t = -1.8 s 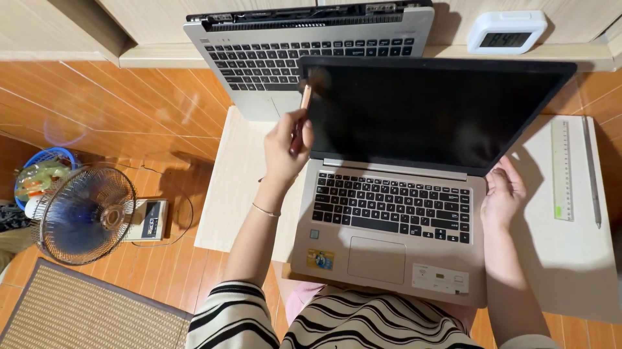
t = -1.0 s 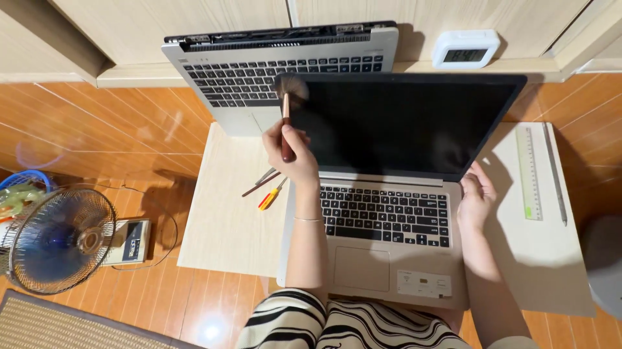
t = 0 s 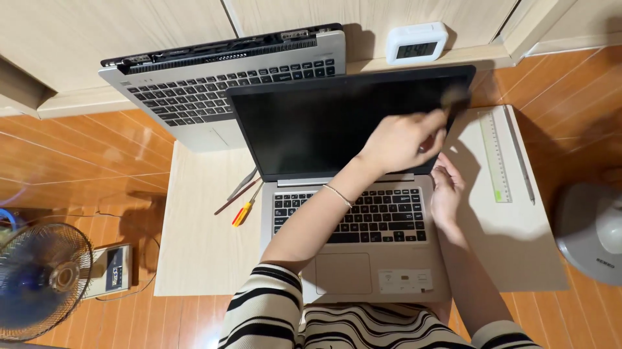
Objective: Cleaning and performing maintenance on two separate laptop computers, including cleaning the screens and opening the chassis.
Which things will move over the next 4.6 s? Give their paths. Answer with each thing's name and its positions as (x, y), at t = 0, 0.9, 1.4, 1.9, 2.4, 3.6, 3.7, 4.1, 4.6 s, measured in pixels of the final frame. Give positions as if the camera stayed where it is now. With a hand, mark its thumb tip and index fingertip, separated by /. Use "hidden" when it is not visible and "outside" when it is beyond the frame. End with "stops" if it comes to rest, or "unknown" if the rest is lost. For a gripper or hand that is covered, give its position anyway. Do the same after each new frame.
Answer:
large fluffy brush with red-brown handle: (439, 120) (281, 193) (347, 155) (348, 168) (386, 160) (247, 131) (258, 135) (320, 133) (259, 143)
left hand: (441, 133)/(438, 124) (292, 197)/(291, 194) (350, 165)/(347, 158) (348, 180)/(349, 171) (387, 170)/(385, 162) (256, 140)/(257, 133) (257, 144)/(258, 138) (315, 150)/(315, 142) (253, 151)/(257, 146)

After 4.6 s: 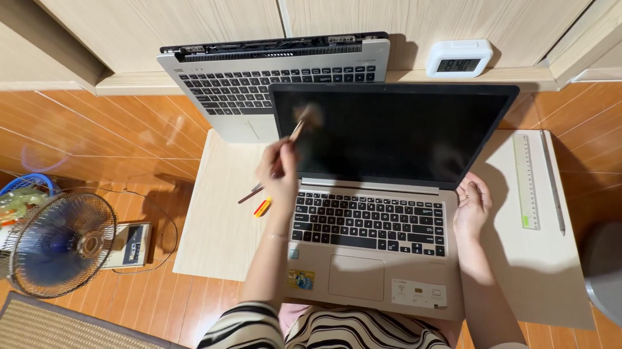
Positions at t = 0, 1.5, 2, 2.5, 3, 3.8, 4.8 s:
large fluffy brush with red-brown handle: (293, 139) (265, 197) (264, 209) (273, 265) (303, 201) (432, 206) (357, 290)
left hand: (286, 145)/(290, 141) (259, 189)/(264, 190) (276, 203)/(274, 208) (277, 261)/(274, 266) (306, 202)/(312, 207) (437, 208)/(436, 206) (351, 298)/(356, 295)
right hand: (474, 183)/(470, 174) (473, 182)/(471, 175) (468, 185)/(468, 178) (471, 183)/(470, 176) (472, 183)/(472, 177) (509, 232)/(502, 224) (491, 228)/(482, 225)

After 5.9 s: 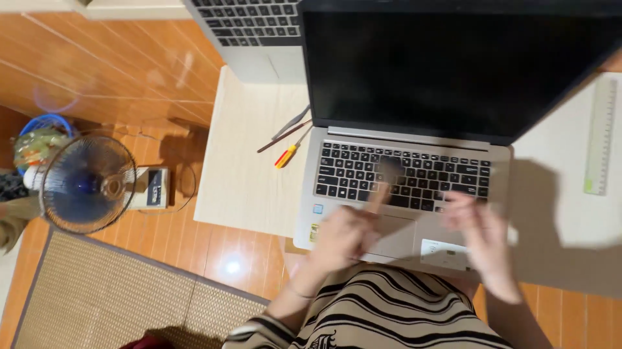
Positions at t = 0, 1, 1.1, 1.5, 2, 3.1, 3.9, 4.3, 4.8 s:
large fluffy brush with red-brown handle: (377, 200) (528, 176) (521, 178) (521, 187) stops
thin brown detail brush: (284, 136) (279, 131) (266, 128) (401, 180) (456, 156) (428, 159) (303, 150) (447, 172) (473, 176)
left hand: (368, 240)/(372, 230) (272, 141)/(269, 139) (267, 142)/(264, 141) (395, 198)/(408, 172) (475, 162)/(465, 167) (438, 163)/(430, 157) (310, 146)/(303, 150) (464, 178)/(457, 180) (483, 180)/(476, 175)
right hand: (464, 211)/(447, 210) (517, 170)/(528, 180) (517, 168)/(538, 169) (529, 161)/(536, 156) (519, 164)/(524, 159) (519, 161)/(522, 159) (519, 160)/(521, 161) (522, 160)/(524, 161) (523, 162)/(525, 159)

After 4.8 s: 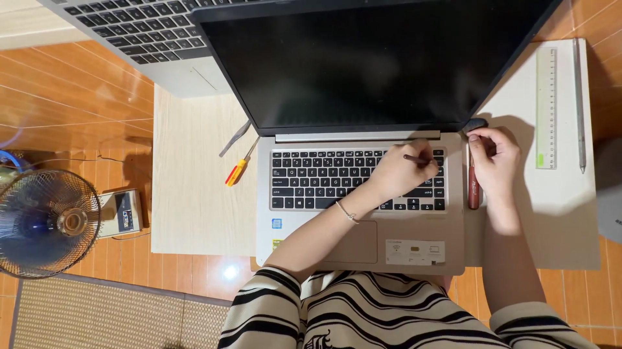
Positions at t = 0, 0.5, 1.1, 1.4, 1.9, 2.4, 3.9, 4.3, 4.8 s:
thin brown detail brush: (420, 161) (340, 154) (252, 167) (250, 178) (264, 172) (262, 179) (298, 174) (309, 174) (319, 171)
left hand: (431, 163)/(425, 159) (351, 158)/(344, 154) (263, 159)/(268, 155) (260, 166)/(260, 176) (278, 160)/(273, 170) (271, 162)/(265, 178) (309, 164)/(302, 172) (319, 165)/(312, 172) (329, 163)/(321, 168)

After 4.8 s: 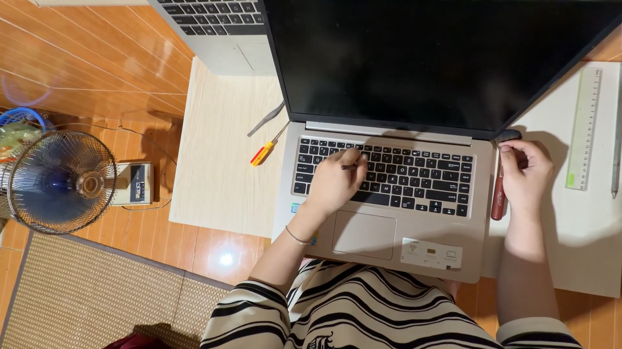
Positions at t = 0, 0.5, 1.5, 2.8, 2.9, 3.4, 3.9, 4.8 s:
thin brown detail brush: (353, 167) (382, 175) (324, 174) (398, 192) (404, 198) (372, 196) (394, 210) (271, 189)
left hand: (364, 159)/(355, 164) (400, 174)/(392, 174) (334, 163)/(331, 170) (414, 189)/(406, 187) (421, 196)/(410, 195) (388, 191)/(381, 193) (405, 208)/(396, 208) (283, 180)/(282, 189)

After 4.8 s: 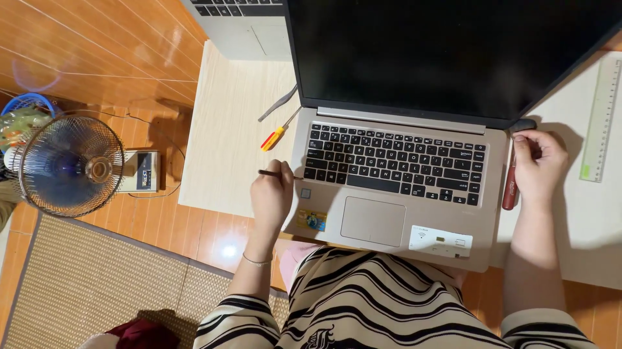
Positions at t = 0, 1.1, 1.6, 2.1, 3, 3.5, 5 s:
thin brown detail brush: (280, 175) (287, 134) (283, 162) (303, 126) (476, 171) (412, 188) (373, 235)
left hand: (292, 166)/(291, 176) (298, 127)/(294, 122) (294, 156)/(295, 154) (312, 115)/(312, 114) (488, 178)/(477, 181) (419, 190)/(416, 188) (379, 239)/(384, 235)

